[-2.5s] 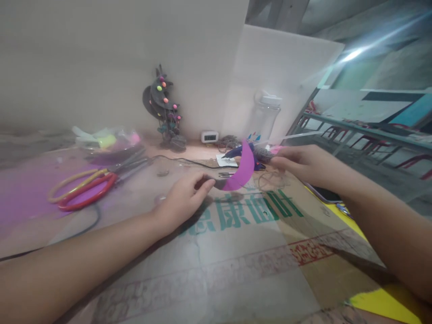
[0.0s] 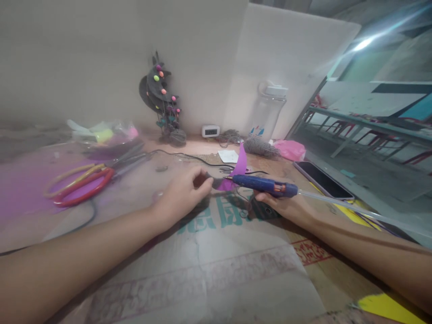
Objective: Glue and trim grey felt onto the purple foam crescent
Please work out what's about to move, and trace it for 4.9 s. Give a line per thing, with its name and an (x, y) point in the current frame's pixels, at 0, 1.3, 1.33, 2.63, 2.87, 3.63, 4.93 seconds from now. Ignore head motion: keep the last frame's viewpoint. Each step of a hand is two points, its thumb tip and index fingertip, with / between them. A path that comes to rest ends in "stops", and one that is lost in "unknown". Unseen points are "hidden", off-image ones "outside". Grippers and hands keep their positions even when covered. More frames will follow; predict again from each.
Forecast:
purple foam crescent: (238, 171) (236, 170) (236, 170) (244, 190) (244, 190) (234, 178) (236, 177)
blue hot glue gun: (265, 186) (262, 185) (262, 186) (252, 136) (251, 138) (246, 143) (246, 143)
grey yarn strand: (219, 184) (218, 183) (218, 183) (229, 194) (230, 193) (226, 184) (228, 183)
right hand: (251, 194)/(259, 194) (250, 192)/(258, 193) (250, 192)/(258, 193) (248, 143)/(253, 146) unknown

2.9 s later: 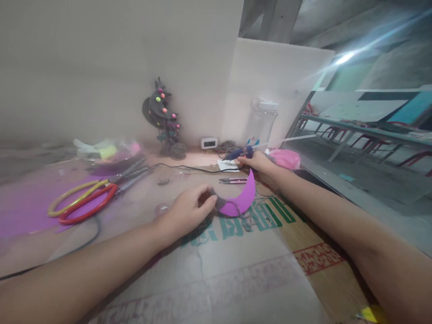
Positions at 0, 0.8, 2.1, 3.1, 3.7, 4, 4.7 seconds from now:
purple foam crescent: (243, 201) (233, 189) (235, 188) (233, 179) (236, 191) (241, 209) (253, 222)
grey yarn strand: (229, 204) (225, 195) (227, 193) (228, 188) (229, 196) (234, 198) (239, 202)
left hand: (215, 197)/(213, 204) (210, 188)/(209, 195) (209, 189)/(206, 195) (207, 184)/(204, 191) (213, 190)/(209, 197) (218, 200)/(216, 206) (222, 209)/(225, 218)

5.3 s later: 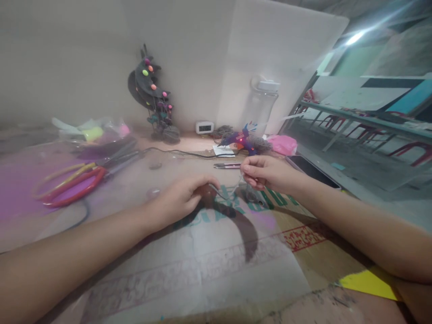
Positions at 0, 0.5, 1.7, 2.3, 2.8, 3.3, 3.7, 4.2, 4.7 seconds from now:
purple foam crescent: (246, 229) (235, 233) (234, 233) (234, 231) (235, 229) (235, 231) (234, 232) (234, 228) (232, 227)
grey yarn strand: (233, 191) (227, 193) (224, 198) (227, 193) (228, 191) (226, 195) (223, 201) (219, 201) (222, 194)
left hand: (202, 192)/(218, 190) (224, 196)/(222, 190) (223, 199)/(223, 202) (224, 201)/(222, 205) (221, 198)/(220, 203) (218, 189)/(218, 184) (223, 193)/(221, 183) (217, 196)/(217, 195) (218, 190)/(217, 194)
right hand: (240, 168)/(246, 176) (229, 181)/(233, 188) (226, 198)/(217, 195) (244, 162)/(247, 167) (274, 127)/(279, 140) (233, 177)/(232, 176) (238, 169)/(227, 173) (242, 174)/(231, 165) (228, 192)/(219, 186)

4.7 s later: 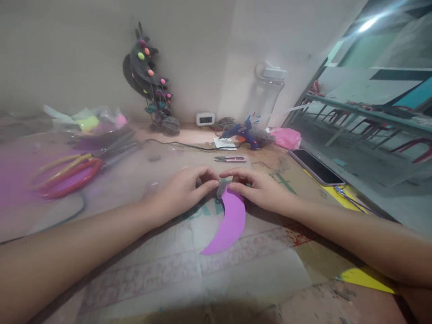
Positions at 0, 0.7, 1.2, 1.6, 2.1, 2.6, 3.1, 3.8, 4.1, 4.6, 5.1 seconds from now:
purple foam crescent: (232, 221) (222, 203) (223, 204) (223, 206) (223, 206) (224, 205) (218, 200) (218, 200) (227, 233) (225, 241) (213, 191)
grey yarn strand: (223, 187) (226, 176) (222, 182) (223, 182) (223, 183) (225, 182) (222, 193) (222, 190) (228, 221) (228, 226) (218, 204)
left hand: (219, 183)/(217, 188) (208, 163)/(209, 168) (209, 164)/(210, 168) (210, 166)/(210, 169) (211, 166)/(210, 169) (217, 171)/(215, 178) (211, 167)/(208, 175) (213, 168)/(208, 180) (226, 191)/(225, 200) (229, 196)/(218, 207) (205, 158)/(203, 167)
right hand: (229, 185)/(220, 179) (250, 168)/(243, 168) (242, 161)/(237, 168) (240, 172)/(231, 175) (236, 174)/(228, 175) (234, 174)/(230, 180) (256, 211)/(246, 205) (263, 180)/(268, 183) (231, 171)/(232, 176) (241, 152)/(242, 161) (307, 230)/(285, 230)

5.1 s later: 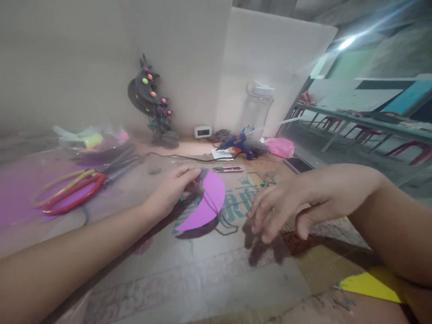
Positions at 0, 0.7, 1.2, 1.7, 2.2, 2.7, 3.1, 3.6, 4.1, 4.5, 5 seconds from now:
purple foam crescent: (211, 202) (218, 207) (218, 209) (218, 208) (216, 207) (214, 211) stops
blue hot glue gun: (237, 142) (237, 142) (237, 142) (237, 142) (254, 170) (247, 190) stops
grey yarn strand: (216, 214) (220, 223) (217, 225) (217, 226) (215, 226) (212, 232) stops
left hand: (203, 170)/(201, 178) (208, 174)/(204, 186) (208, 173)/(201, 188) (207, 174)/(200, 188) (206, 174)/(203, 187) (208, 176)/(203, 189) stops
right hand: (296, 236)/(277, 237) (225, 176)/(229, 187) (247, 151)/(250, 143) (233, 149)/(236, 148) (249, 178)/(252, 183) (240, 198)/(247, 197) stops

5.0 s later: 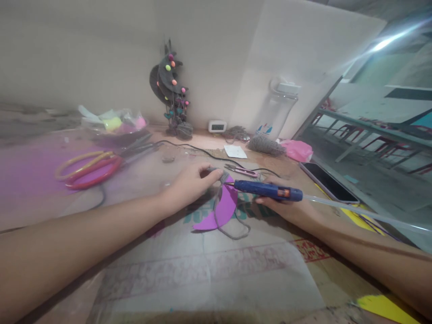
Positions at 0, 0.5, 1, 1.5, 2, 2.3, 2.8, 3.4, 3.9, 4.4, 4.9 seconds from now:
purple foam crescent: (225, 206) (225, 206) (225, 206) (226, 205) (227, 206) (228, 206) (229, 205) (229, 206) (229, 204) (225, 184) (227, 186)
blue hot glue gun: (267, 191) (267, 190) (268, 188) (270, 186) (270, 184) (270, 183) (270, 179) (263, 138) (255, 142) (259, 141) (259, 141)
grey yarn strand: (222, 229) (222, 229) (223, 229) (223, 229) (223, 230) (223, 230) (222, 230) (222, 228) (222, 227) (219, 209) (214, 213)
left hand: (225, 171)/(215, 184) (224, 171)/(217, 184) (224, 171)/(217, 184) (223, 171)/(217, 184) (224, 171)/(217, 184) (223, 171)/(216, 183) (225, 172)/(219, 184) (224, 171)/(216, 185) (223, 170)/(214, 183) (214, 158)/(209, 171) (216, 158)/(212, 169)
right hand: (253, 199)/(263, 197) (255, 196)/(264, 197) (255, 195)/(265, 195) (256, 192)/(263, 192) (257, 189)/(260, 188) (257, 188)/(260, 187) (257, 184)/(260, 185) (258, 146)/(261, 148) (258, 148)/(260, 149) (244, 183)/(250, 190) (228, 221)/(235, 211)

